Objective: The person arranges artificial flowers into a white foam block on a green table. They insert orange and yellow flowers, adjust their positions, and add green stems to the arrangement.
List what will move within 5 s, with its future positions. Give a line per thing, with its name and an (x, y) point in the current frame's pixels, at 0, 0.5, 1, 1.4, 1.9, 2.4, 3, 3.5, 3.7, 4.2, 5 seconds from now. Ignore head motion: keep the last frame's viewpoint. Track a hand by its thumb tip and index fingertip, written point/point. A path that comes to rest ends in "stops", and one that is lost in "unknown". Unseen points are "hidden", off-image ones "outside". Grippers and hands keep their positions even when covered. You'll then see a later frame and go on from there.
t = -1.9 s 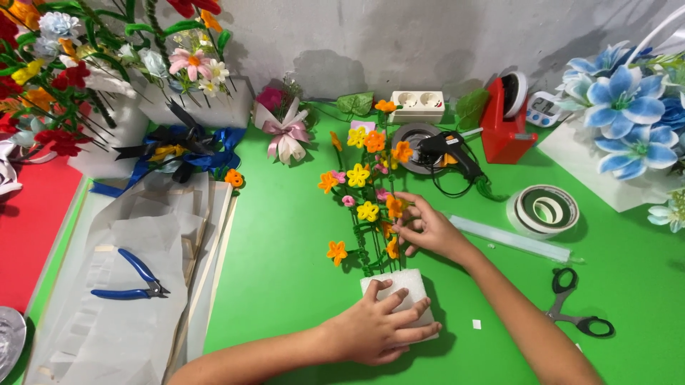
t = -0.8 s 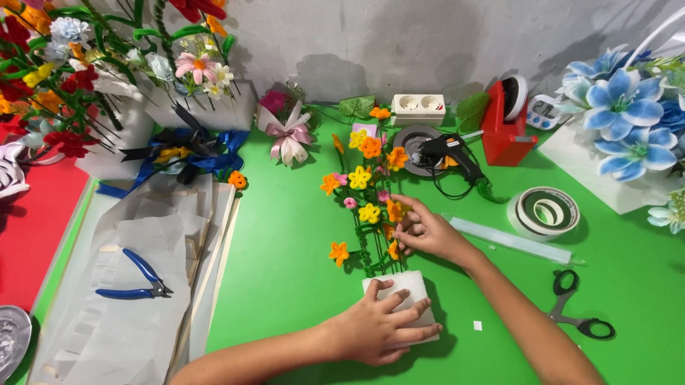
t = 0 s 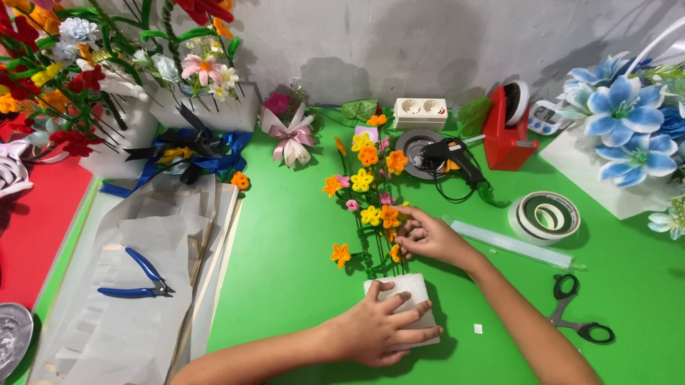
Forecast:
right hand: (399, 243)/(390, 208) (401, 241)/(394, 214) (400, 241)/(393, 212) (401, 241)/(392, 212) (401, 243)/(393, 213) (399, 246)/(389, 219) (399, 230)/(390, 209) (399, 230)/(389, 206) (400, 231)/(389, 214) (401, 228)/(389, 213) (400, 232)/(389, 223)

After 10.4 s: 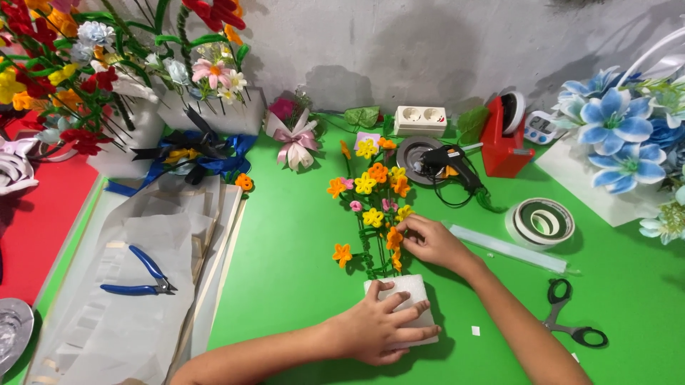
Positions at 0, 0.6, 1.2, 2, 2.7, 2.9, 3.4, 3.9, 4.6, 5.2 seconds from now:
orange flower stem with green leaf: (232, 36) (232, 36) (232, 36) (232, 36) (232, 36) (232, 36) (232, 36) (232, 36) (232, 36) (223, 13)
left hand: (407, 354)/(437, 329) (406, 353)/(437, 328) (406, 353)/(436, 328) (403, 365)/(426, 339) (263, 200)/(267, 186) (208, 154)/(214, 145) (192, 140)/(197, 121) (208, 140)/(228, 119) (237, 144)/(239, 121) (228, 149)/(243, 120)
right hand: (405, 241)/(397, 235) (405, 243)/(397, 233) (405, 242)/(400, 237) (415, 305)/(400, 278) (454, 299)/(438, 278) (447, 288)/(432, 271) (430, 276)/(419, 266) (411, 270)/(400, 264) (332, 166)/(338, 163) (269, 104)/(270, 97)

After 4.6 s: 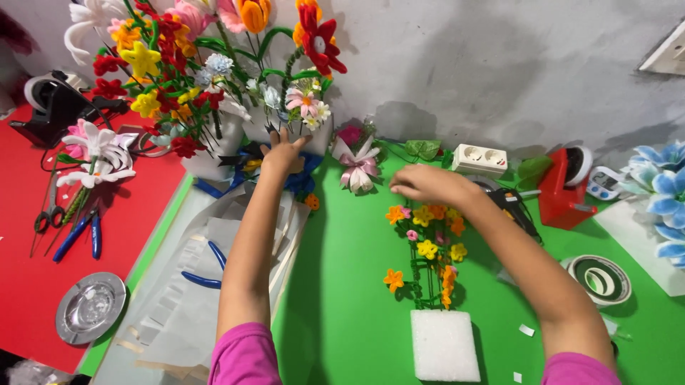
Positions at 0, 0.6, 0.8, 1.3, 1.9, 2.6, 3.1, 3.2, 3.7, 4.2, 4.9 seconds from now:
orange flower stem with green leaf: (323, 73) (315, 48) (315, 43) (335, 38) (411, 65) (457, 183) (455, 216) (457, 218) (465, 218) (441, 245) (457, 255)
left hand: (303, 158)/(307, 137) (296, 162)/(312, 137) (297, 161)/(313, 137) (297, 159)/(313, 136) (295, 158)/(310, 135) (292, 169)/(309, 158) (306, 198)/(313, 193) (306, 198)/(312, 193) (307, 201)/(314, 198) (338, 233)/(343, 223) (338, 244)/(342, 227)
right hand: (393, 194)/(397, 191) (336, 125)/(337, 118) (334, 123)/(334, 112) (331, 117)/(329, 98) (391, 126)/(386, 119) (461, 259)/(448, 245) (472, 287)/(458, 270) (470, 286)/(456, 270) (474, 291)/(461, 273) (461, 316)/(446, 300) (467, 326)/(452, 299)

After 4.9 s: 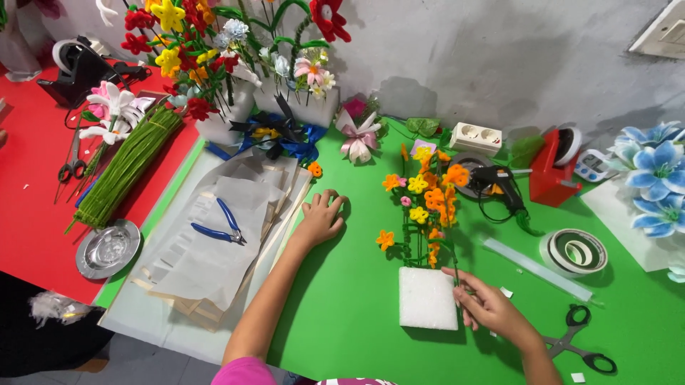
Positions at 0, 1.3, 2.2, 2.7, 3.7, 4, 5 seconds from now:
orange flower stem with green leaf: (451, 219) (431, 236) (420, 246) (436, 244) (412, 63) (393, 35) (335, 30)
left hand: (340, 217)/(344, 201) (378, 174)/(383, 174) (387, 197)/(396, 193) (389, 206)/(392, 209) (326, 295)/(331, 279) (326, 299)/(330, 287) (324, 298)/(328, 288)
right hand: (458, 295)/(445, 272) (463, 327)/(443, 305) (463, 329)/(443, 311) (491, 300)/(476, 280) (398, 116)/(397, 115) (360, 65)/(362, 68) (328, 82)/(331, 61)

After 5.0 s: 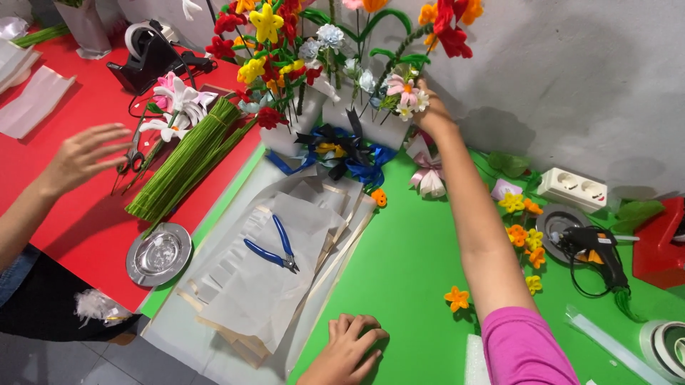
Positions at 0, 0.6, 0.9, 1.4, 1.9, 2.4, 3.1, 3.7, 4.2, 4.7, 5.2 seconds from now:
orange flower stem with green leaf: (431, 45) (453, 40) (457, 48) (458, 51) (467, 59) (471, 68) (467, 69) (418, 47) (412, 52) stops
left hand: (380, 353)/(384, 339) (382, 365)/(388, 354) (383, 367)/(386, 356) (383, 366)/(387, 358) (375, 356)/(381, 348) (365, 349)/(373, 343) (359, 332)/(366, 329) (347, 320)/(354, 316) (348, 325)/(356, 320) (345, 328)/(353, 323) (327, 318)/(333, 310)
right hand: (411, 102)/(417, 77) (412, 116)/(418, 101) (417, 116)/(421, 102) (432, 108)/(428, 107) (439, 103)/(435, 93) (439, 95)/(445, 88) (448, 79)/(441, 80) (420, 74)/(414, 70) (427, 101)/(412, 72) (429, 89)/(422, 80) (458, 191)/(447, 177)

